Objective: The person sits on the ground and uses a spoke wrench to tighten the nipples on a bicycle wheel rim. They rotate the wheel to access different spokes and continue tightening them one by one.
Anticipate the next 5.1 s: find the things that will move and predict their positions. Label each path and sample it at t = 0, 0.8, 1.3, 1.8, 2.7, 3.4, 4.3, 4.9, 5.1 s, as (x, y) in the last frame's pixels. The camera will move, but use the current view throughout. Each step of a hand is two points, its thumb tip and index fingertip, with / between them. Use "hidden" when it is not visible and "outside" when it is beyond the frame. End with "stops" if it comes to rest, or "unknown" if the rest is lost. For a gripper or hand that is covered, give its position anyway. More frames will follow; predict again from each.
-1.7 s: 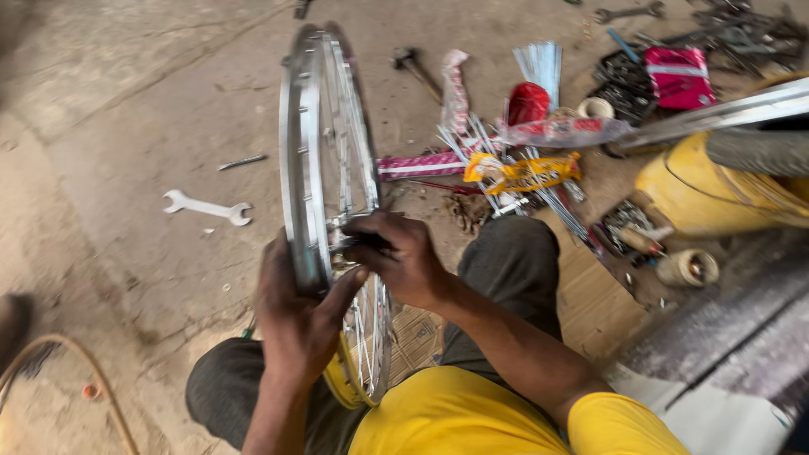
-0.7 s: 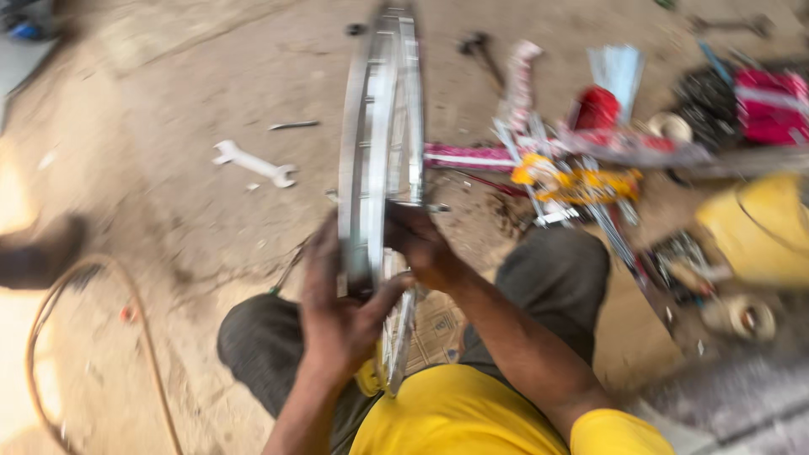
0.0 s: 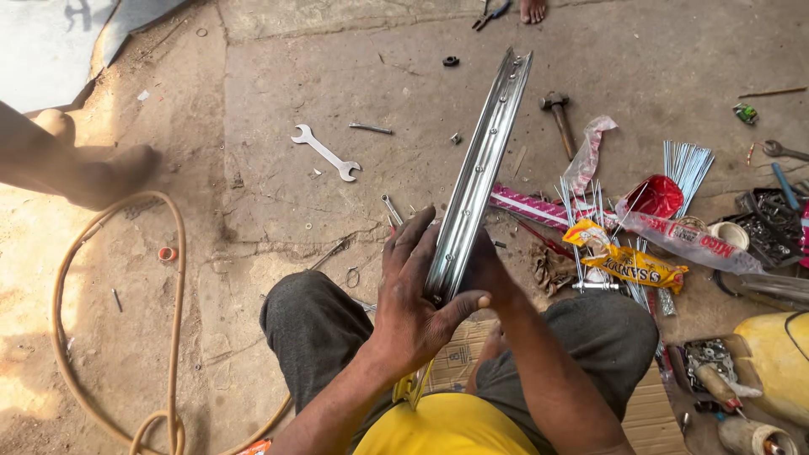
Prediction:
left hand: (486, 304)/(438, 221) (479, 298)/(432, 221) (481, 316)/(432, 233) (458, 287)/(426, 230) (478, 298)/(429, 223) (478, 313)/(429, 239) (476, 302)/(425, 225) (480, 310)/(433, 230) (480, 307)/(431, 226)
right hand: (447, 269)/(444, 241) (440, 265)/(437, 238) (454, 262)/(456, 246) (461, 251)/(463, 237) (443, 244)/(444, 227) (448, 243)/(457, 241) (466, 262)/(445, 232) (459, 257)/(451, 238) (446, 263)/(444, 233)

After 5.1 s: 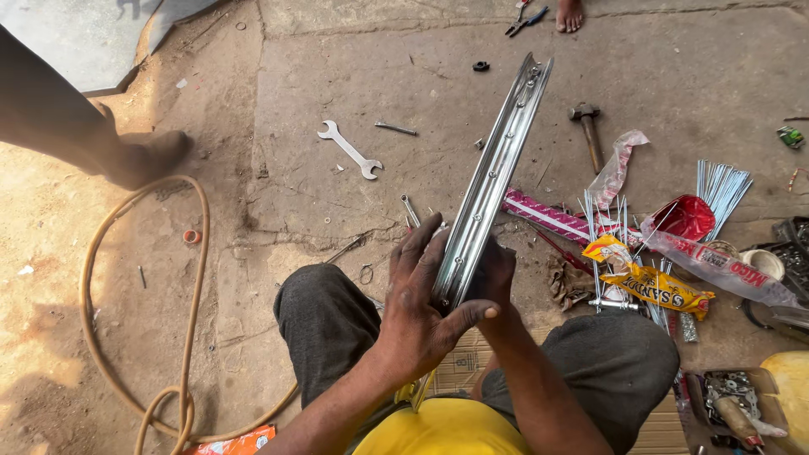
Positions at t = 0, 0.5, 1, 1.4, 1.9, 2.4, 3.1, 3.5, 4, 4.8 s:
chrome spoked bicycle wheel: (475, 225) (473, 228) (475, 217) (462, 222) (463, 228) (475, 231) (460, 228) (452, 228) (448, 226) (468, 224)
left hand: (492, 314)/(446, 230) (488, 319)/(441, 231) (469, 328)/(433, 270) (473, 287)/(431, 218) (489, 308)/(440, 227) (498, 314)/(449, 232) (468, 285)/(436, 227) (469, 293)/(421, 221) (469, 300)/(421, 233) (475, 297)/(440, 236)
right hand: (459, 267)/(459, 236) (460, 262)/(464, 245) (476, 259)/(481, 253) (476, 243)/(465, 231) (458, 271)/(461, 249) (457, 273)/(462, 235) (458, 255)/(459, 244) (449, 269)/(439, 242) (441, 269)/(427, 245) (474, 255)/(478, 237)

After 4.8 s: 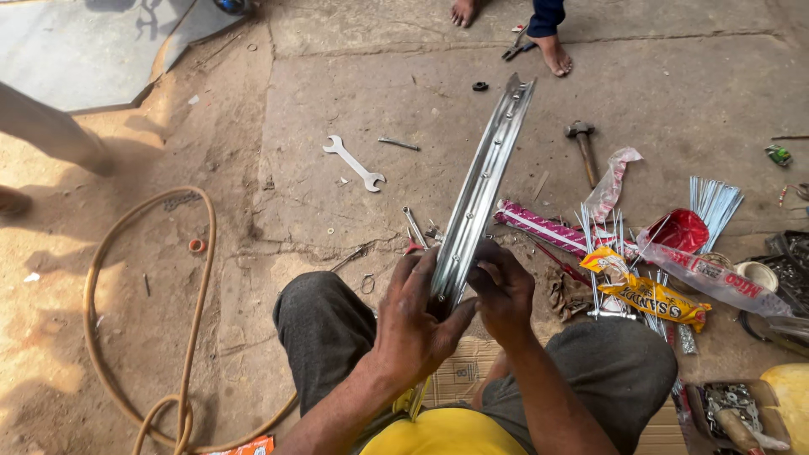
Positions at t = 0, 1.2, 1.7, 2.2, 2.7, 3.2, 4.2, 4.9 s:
chrome spoked bicycle wheel: (464, 238) (454, 239) (457, 243) (462, 238) (454, 245) (451, 244) stops
left hand: (471, 307)/(437, 248) (478, 306)/(427, 235) (483, 317)/(434, 241) (452, 334)/(420, 284) (471, 306)/(423, 235) (474, 326)/(422, 240) (470, 321)/(422, 245) (449, 311)/(417, 254)
right hand: (472, 268)/(475, 251) (430, 262)/(429, 239) (459, 263)/(455, 254) (452, 290)/(457, 284) (464, 268)/(445, 244) (435, 290)/(438, 265) (444, 271)/(449, 255) (451, 282)/(457, 270)

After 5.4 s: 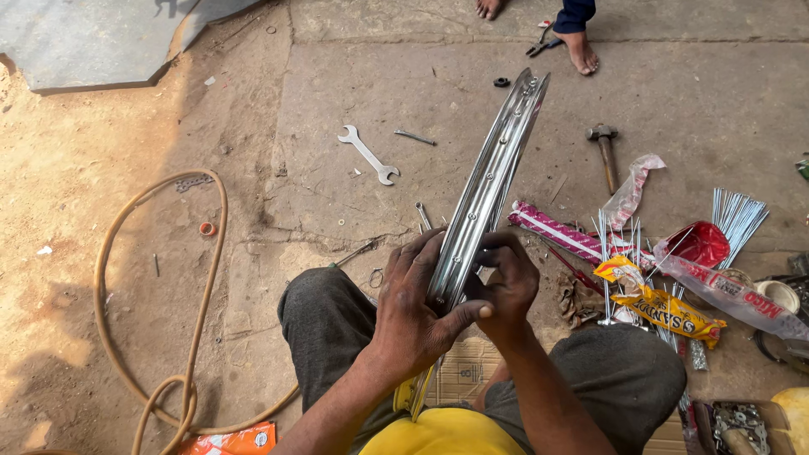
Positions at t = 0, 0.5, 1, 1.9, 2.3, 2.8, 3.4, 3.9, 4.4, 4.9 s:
chrome spoked bicycle wheel: (469, 238) (465, 233) (466, 240) (466, 242) (485, 245) (464, 238) (479, 241) (467, 232) (471, 238) (473, 238)
left hand: (492, 317)/(440, 229) (483, 310)/(433, 230) (486, 321)/(443, 233) (485, 326)/(442, 240) (491, 343)/(447, 260) (470, 323)/(430, 263) (478, 331)/(437, 266) (465, 303)/(436, 244) (478, 303)/(445, 230) (494, 316)/(449, 233)
right hand: (462, 284)/(471, 252) (444, 268)/(457, 242) (462, 272)/(459, 246) (468, 290)/(456, 257) (489, 266)/(476, 252) (463, 285)/(467, 268) (484, 248)/(467, 251) (482, 274)/(487, 261) (464, 273)/(464, 254) (470, 297)/(466, 265)

